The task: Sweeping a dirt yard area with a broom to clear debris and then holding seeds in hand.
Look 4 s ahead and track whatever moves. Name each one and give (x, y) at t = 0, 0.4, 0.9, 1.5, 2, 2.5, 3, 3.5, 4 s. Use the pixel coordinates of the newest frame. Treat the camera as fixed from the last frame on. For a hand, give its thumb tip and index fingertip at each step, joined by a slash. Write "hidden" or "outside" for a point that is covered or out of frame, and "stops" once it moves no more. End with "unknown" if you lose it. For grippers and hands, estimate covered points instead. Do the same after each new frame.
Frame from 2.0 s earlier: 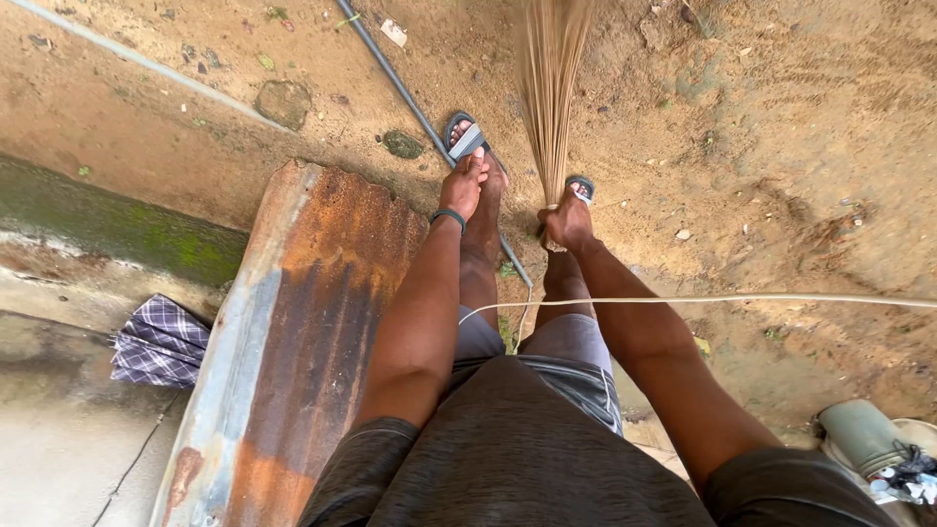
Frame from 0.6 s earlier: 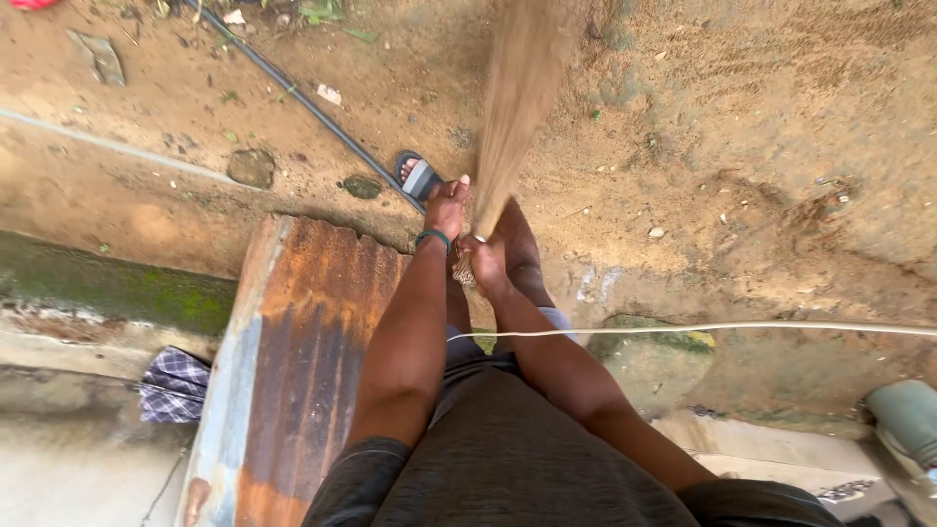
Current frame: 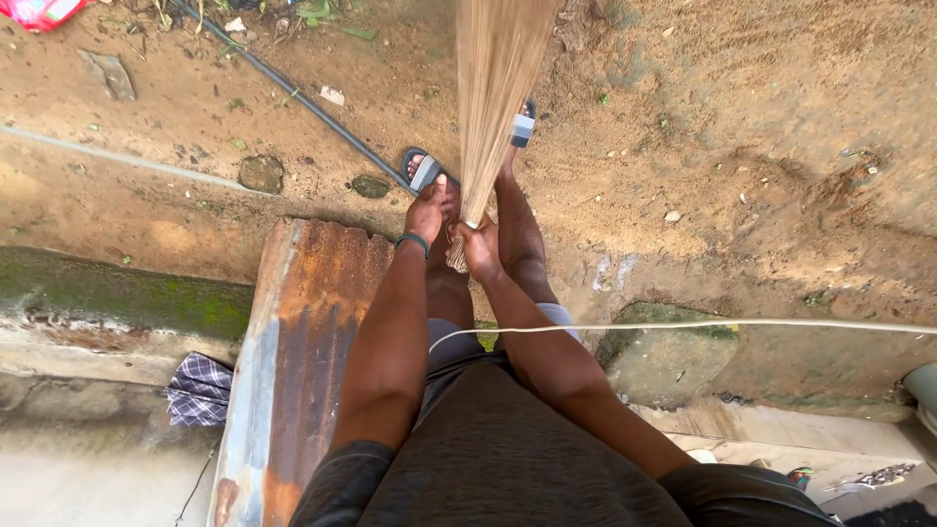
straw hand broom: (493, 102) (496, 53) (498, 94) (510, 65) (523, 76) (562, 95) (549, 102) (527, 80) (454, 43)
left hand: (440, 176)/(442, 182) (429, 171)/(438, 169) (434, 178)/(441, 175) (433, 183)/(440, 180) (446, 184)/(453, 186) (463, 184)/(470, 189) (462, 190)/(470, 191) (458, 188)/(464, 188) (458, 175)/(464, 178)
right hand: (456, 227)/(459, 209) (460, 121)/(462, 115) (466, 160)/(459, 169) (478, 159)/(487, 149) (494, 182)/(495, 173) (507, 205)/(509, 194) (519, 206)/(499, 206) (491, 215)/(491, 198) (490, 169)/(495, 144)

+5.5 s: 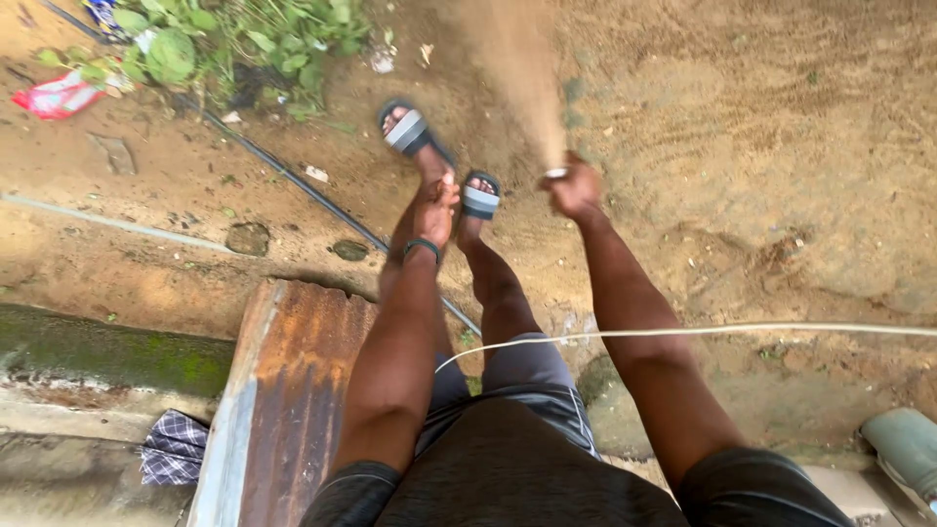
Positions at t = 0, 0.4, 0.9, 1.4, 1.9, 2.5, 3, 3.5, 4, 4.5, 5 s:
straw hand broom: (527, 76) (514, 17) outside outside outside outside outside outside outside outside outside
left hand: (448, 181)/(452, 179) (443, 157)/(451, 162) (404, 122)/(422, 134) (378, 117)/(399, 124) (389, 112)/(408, 119) (407, 82)/(424, 90) (410, 54)/(428, 63) (418, 53)/(438, 61) (417, 49)/(440, 62) (382, 61)/(401, 64) (376, 89)/(401, 91)
right hand: (562, 157)/(556, 158) (539, 127)/(553, 110) (547, 64)/(559, 60) (494, 37)/outside (490, 33)/outside (540, 15)/outside outside outside outside outside (442, 8)/outside

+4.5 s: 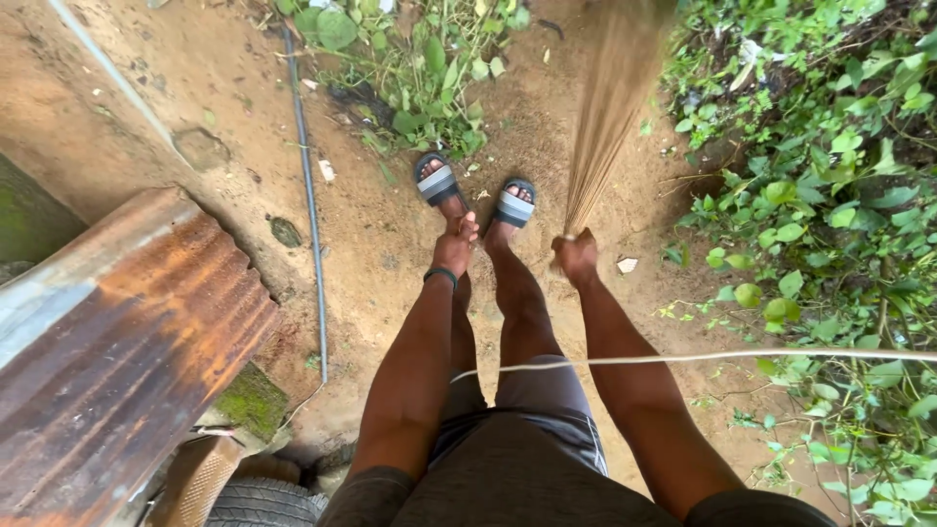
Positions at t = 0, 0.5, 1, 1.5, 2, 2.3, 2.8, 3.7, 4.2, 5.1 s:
straw hand broom: (608, 114) (531, 96) (463, 99) (437, 76) (523, 110) (383, 97) (354, 32) outside outside outside
left hand: (471, 217)/(472, 215) (448, 217)/(454, 220) (445, 223)/(450, 220) (447, 221)/(455, 224) (446, 218)/(453, 216) (411, 222)/(413, 220) (425, 211)/(432, 209) (433, 201)/(442, 201) (442, 168)/(450, 165) (524, 90)/(528, 91)
right hand: (556, 236)/(564, 231) (521, 225)/(528, 208) (489, 210)/(504, 182) (440, 140)/(449, 114) (495, 225)/(522, 212) (435, 180)/(446, 174) (384, 95)/(403, 88) (438, 107)/(456, 93) (519, 98)/(519, 74) (577, 14)/outside

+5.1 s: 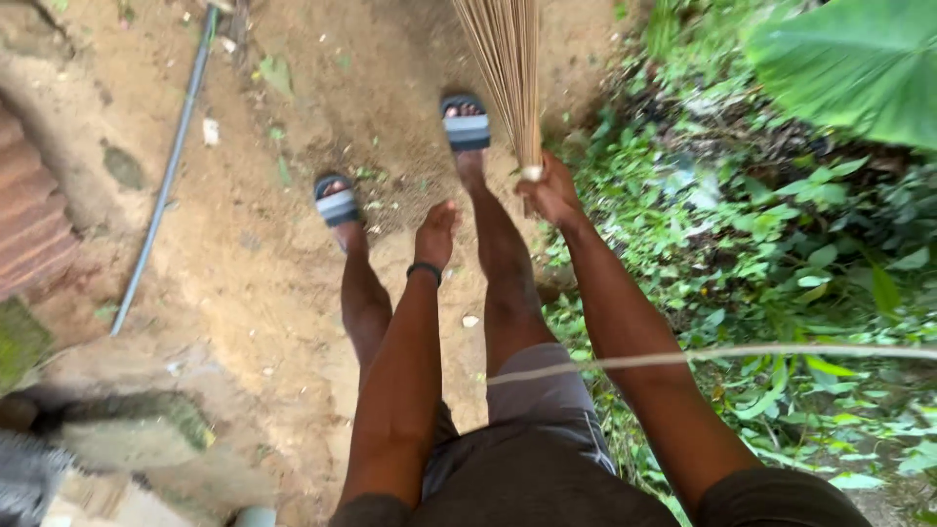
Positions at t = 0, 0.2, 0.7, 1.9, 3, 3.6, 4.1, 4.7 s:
straw hand broom: (511, 76) (638, 43) (627, 48) (429, 264) (460, 173) (401, 148) (379, 166) (374, 65)
left hand: (452, 208)/(455, 203) (455, 205)/(458, 199) (459, 202)/(463, 198) (457, 260)/(463, 256) (501, 259)/(498, 253) (493, 262)/(490, 252) (446, 246)/(454, 238) (410, 225)/(415, 215)
right hand: (516, 184)/(518, 164) (570, 133)/(572, 131) (572, 176)/(575, 170) (503, 272)/(510, 271) (552, 260)/(556, 254) (458, 216)/(462, 211) (431, 221)/(433, 220) (418, 165)/(422, 166)

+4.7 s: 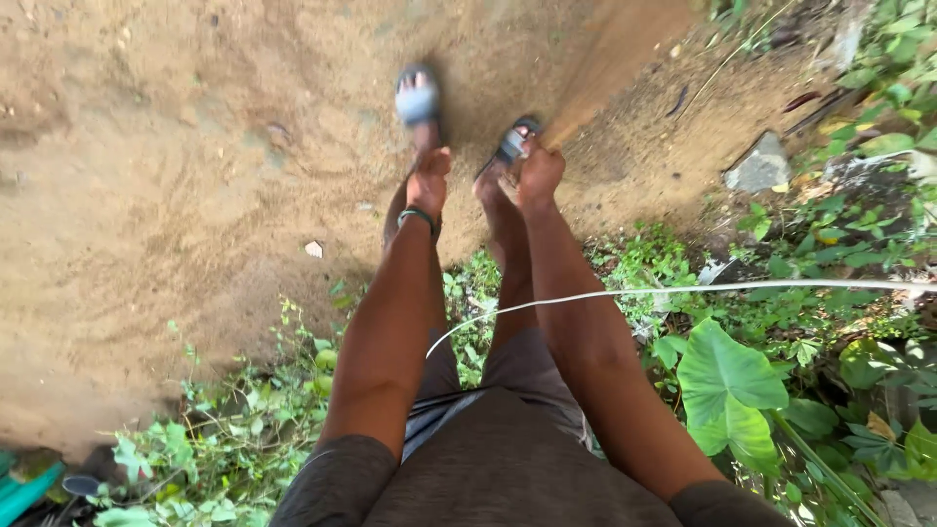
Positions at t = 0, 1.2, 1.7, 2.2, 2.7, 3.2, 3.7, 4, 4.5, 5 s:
straw hand broom: (600, 73) outside (630, 53) (697, 69) (774, 73) (684, 44) (831, 3) outside (494, 9) outside
left hand: (445, 154)/(448, 150) (408, 86)/(408, 94) (459, 98)/(457, 106) (514, 119)/(508, 122) (552, 114)/(548, 114) (576, 129)/(575, 129) (536, 116)/(537, 117) (504, 96)/(493, 91) (471, 96)/(463, 90) (469, 90)/(462, 87)
right hand: (520, 143)/(519, 145) (424, 117)/(430, 117) (539, 156)/(545, 142) (600, 153)/(600, 151) (715, 140)/(704, 152) (628, 156)/(631, 159) (690, 85)/(693, 80) (535, 123)/(544, 118) (514, 130)/(528, 115) (523, 105)/(546, 93)

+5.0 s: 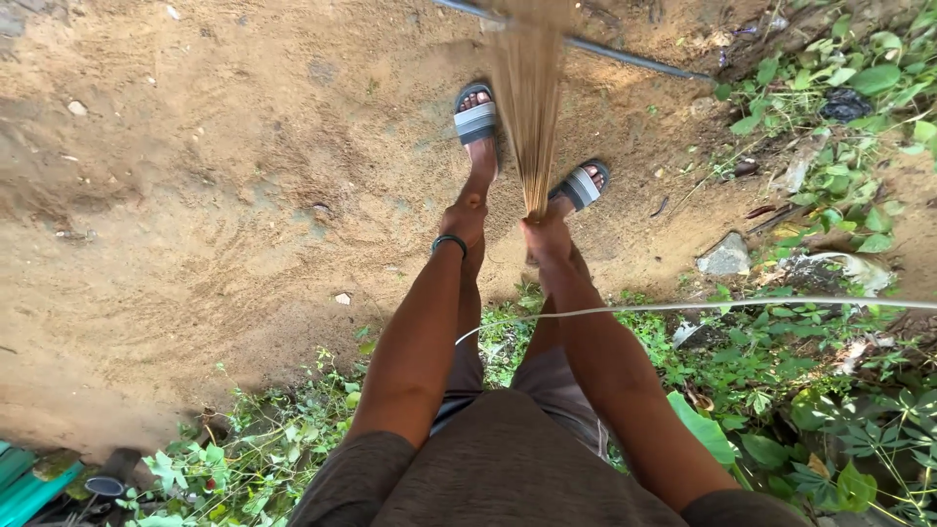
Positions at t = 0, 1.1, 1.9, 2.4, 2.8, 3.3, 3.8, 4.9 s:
straw hand broom: (531, 105) (544, 49) (532, 98) (529, 116) (595, 106) (657, 77) (770, 61) outside
left hand: (484, 207)/(478, 197) (453, 163)/(457, 164) (474, 160)/(476, 168) (485, 174)/(483, 175) (497, 170)/(492, 162) (499, 149)/(493, 143) (518, 139)/(518, 135) outside
right hand: (527, 215)/(546, 204) (527, 145)/(524, 140) (527, 216)/(538, 211) (531, 226)/(540, 231) (569, 209)/(572, 198) (612, 158)/(601, 158) (687, 103)/(676, 104) outside

